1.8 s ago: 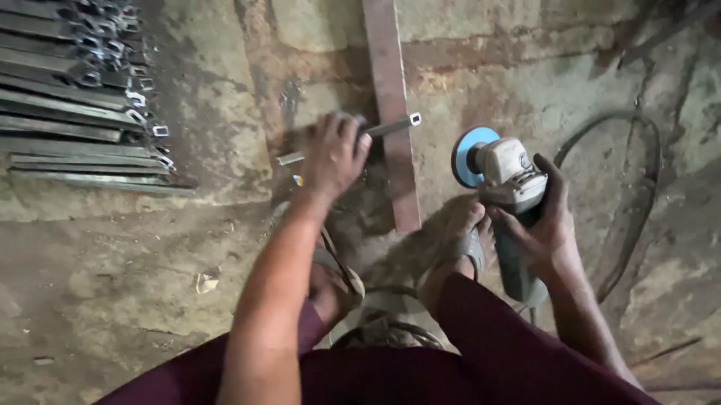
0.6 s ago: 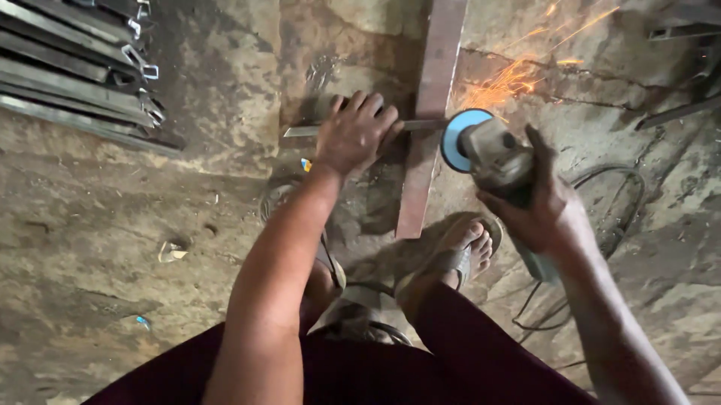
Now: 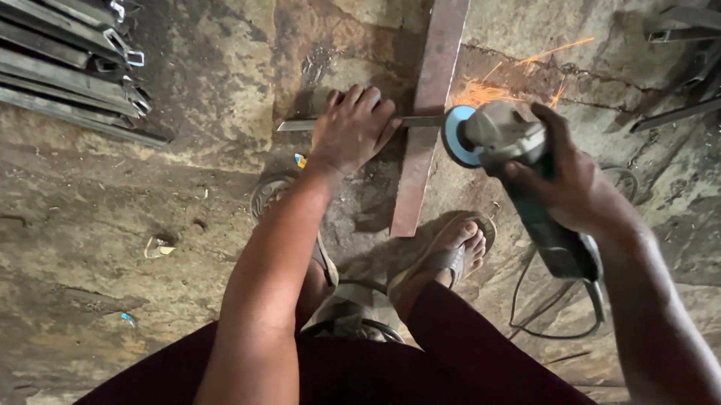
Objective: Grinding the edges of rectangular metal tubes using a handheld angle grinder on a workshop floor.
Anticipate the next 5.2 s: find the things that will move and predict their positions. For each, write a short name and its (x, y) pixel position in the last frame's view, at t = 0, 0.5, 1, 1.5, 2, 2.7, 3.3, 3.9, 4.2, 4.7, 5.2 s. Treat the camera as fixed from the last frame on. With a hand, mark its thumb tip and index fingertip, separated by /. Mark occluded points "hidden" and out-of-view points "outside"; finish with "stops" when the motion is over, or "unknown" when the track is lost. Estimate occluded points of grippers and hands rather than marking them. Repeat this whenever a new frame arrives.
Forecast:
angle grinder with blue disc: (527, 174) (514, 201) (492, 205) (473, 198) (499, 179) (492, 196) (482, 208) (500, 195) (509, 191) (506, 189) (499, 206)
short rectangular steel tube: (363, 124) (365, 122) (365, 121) (361, 120) (387, 133) (371, 115) (377, 114) (377, 116) (378, 111) (379, 115) (373, 116)
left hand: (399, 124)/(385, 112) (399, 121)/(387, 114) (398, 118)/(383, 112) (390, 120)/(388, 115) (404, 145)/(404, 117) (400, 118)/(397, 103) (409, 111)/(392, 106) (410, 107)/(395, 104) (410, 102)/(397, 97) (411, 104)/(398, 99) (410, 106)/(397, 106)
right hand: (505, 170)/(538, 109) (497, 208)/(537, 153) (470, 212)/(518, 159) (454, 210)/(503, 162) (494, 203)/(505, 170) (500, 185)/(517, 154) (476, 203)/(502, 166) (504, 184)/(529, 148) (515, 176)/(532, 140) (519, 169)/(520, 143) (500, 203)/(521, 165)

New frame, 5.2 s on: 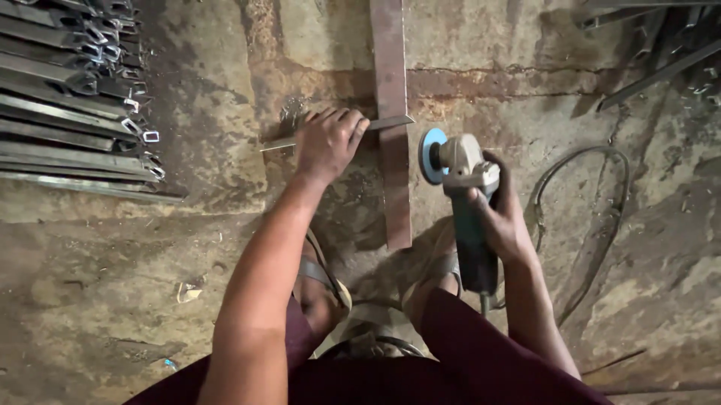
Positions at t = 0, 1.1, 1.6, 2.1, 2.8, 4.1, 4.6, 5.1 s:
angle grinder with blue disc: (469, 197) (459, 203) (501, 233) (493, 221) (497, 217) hidden hidden (476, 258)
short rectangular steel tube: (337, 134) (339, 125) (338, 116) (343, 69) (410, 23) hidden hidden hidden
short rectangular steel tube: (99, 189) (99, 189) (99, 189) (99, 189) (99, 189) (99, 189) (116, 227) (160, 253)
left hand: (367, 120)/(357, 122) (369, 108)/(359, 97) (357, 124)/(351, 103) (350, 77)/(340, 75) (418, 15)/(411, 6) (192, 222)/(179, 213) (184, 213)/(163, 194) (213, 225)/(204, 210)
right hand: (466, 192)/(483, 154) (455, 196)/(480, 156) (510, 236)/(524, 198) (498, 224)/(519, 191) (499, 227)/(523, 189) unknown

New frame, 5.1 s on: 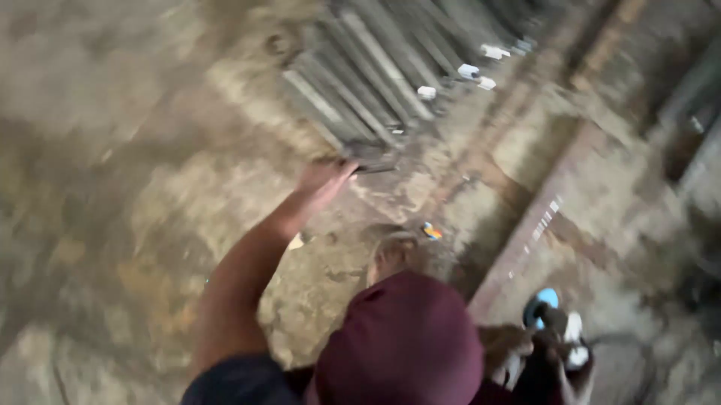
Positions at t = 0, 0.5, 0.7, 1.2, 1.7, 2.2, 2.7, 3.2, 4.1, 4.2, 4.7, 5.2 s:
angle grinder with blue disc: (558, 343) (548, 363) (535, 360) (532, 342) (517, 330) (519, 332) (530, 335) (544, 334) (543, 348) (548, 336) (543, 329) (540, 335)
short rectangular steel tube: (347, 170) (528, 215) (560, 185) (529, 241) (523, 242) (531, 242) (536, 239) (519, 232) (520, 230) (524, 230) stops
left hand: (352, 179)/(356, 165) (486, 221)/(491, 209) (505, 199)/(504, 179) (476, 250)/(481, 237) (473, 250)/(479, 237) (484, 246)/(483, 238) (488, 248)/(491, 237) (486, 246)/(480, 237) (491, 240)/(482, 231) stops
right hand: (538, 391)/(549, 366) (537, 363)/(574, 346) (524, 357)/(560, 342) (514, 345)/(561, 332) (495, 342)/(547, 322) (497, 341)/(543, 320) (505, 340)/(558, 326) (523, 339)/(574, 318) (523, 352)/(575, 335) (527, 335)/(581, 319) (520, 331)/(573, 314) (513, 340)/(575, 321)

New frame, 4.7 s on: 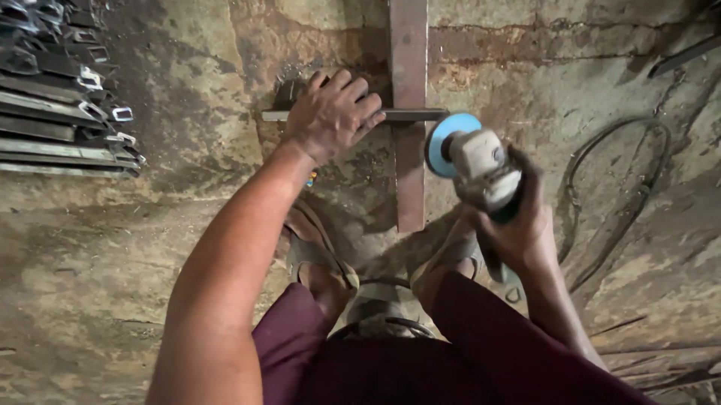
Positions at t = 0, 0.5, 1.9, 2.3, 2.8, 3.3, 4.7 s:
angle grinder with blue disc: (489, 189) (493, 194) (483, 201) (482, 183) (487, 182) (488, 219) (491, 230)
short rectangular steel tube: (355, 115) (355, 114) (355, 111) (350, 109) (349, 108) (348, 95) (329, 94)
left hand: (381, 116)/(366, 109) (381, 115)/(366, 105) (379, 95)/(366, 84) (383, 94)/(372, 77) (380, 90)/(365, 84) (376, 95)/(366, 87) (289, 48)/(289, 61)
right hand: (466, 207)/(517, 146) (467, 218)/(527, 149) (466, 207)/(505, 155) (463, 192)/(512, 137) (476, 181)/(511, 137) (474, 230)/(502, 178) (488, 252)/(504, 192)

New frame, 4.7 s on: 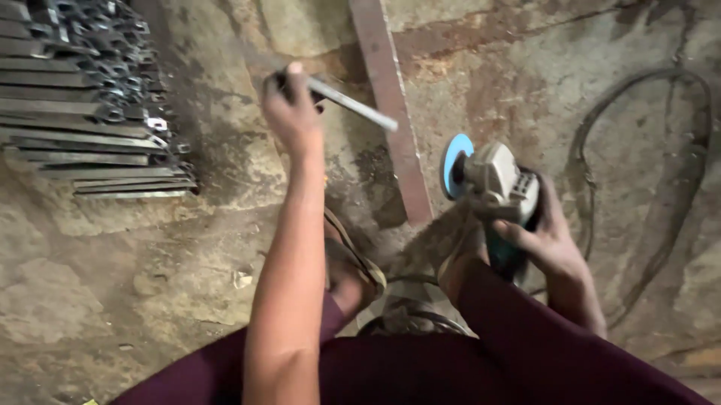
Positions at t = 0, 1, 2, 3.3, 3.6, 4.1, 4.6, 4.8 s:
angle grinder with blue disc: (504, 202) (478, 175) (489, 157) (524, 127) (541, 130) (547, 121) (522, 130) (507, 133)
short rectangular steel tube: (335, 98) (365, 131) (371, 120) (372, 109) (370, 108) stops
left hand: (294, 64)/(299, 76) (376, 127)/(365, 124) (386, 108)/(372, 110) (390, 96)/(376, 95) (388, 95)/(374, 94) (392, 93)/(376, 92) stops
right hand: (500, 224)/(517, 164) (456, 193)/(504, 137) (467, 177)/(510, 117) (498, 148)/(538, 71) (517, 154)/(551, 68) (536, 123)/(540, 63) (509, 141)/(548, 77) (490, 139)/(531, 77)

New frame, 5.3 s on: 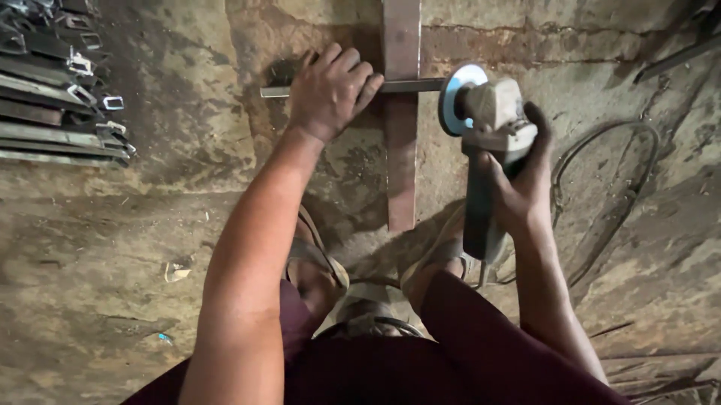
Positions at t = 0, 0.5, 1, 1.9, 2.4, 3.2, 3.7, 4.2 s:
angle grinder with blue disc: (496, 152) (482, 163) (471, 186) (488, 160) (491, 156) (482, 166) (487, 234) (484, 247)
left hand: (382, 78)/(362, 77) (380, 76)/(361, 75) (377, 82)/(366, 73) (379, 74)/(364, 73) (375, 73)/(363, 68) (377, 71)/(362, 69) (372, 73)/(358, 68) (354, 86)/(345, 63)
right hand: (481, 156)/(531, 109) (456, 182)/(521, 127) (453, 199)/(503, 143) (477, 162)/(525, 112) (481, 153)/(525, 102) (473, 169)/(518, 116) (482, 255)/(502, 191) (477, 263)/(498, 205)

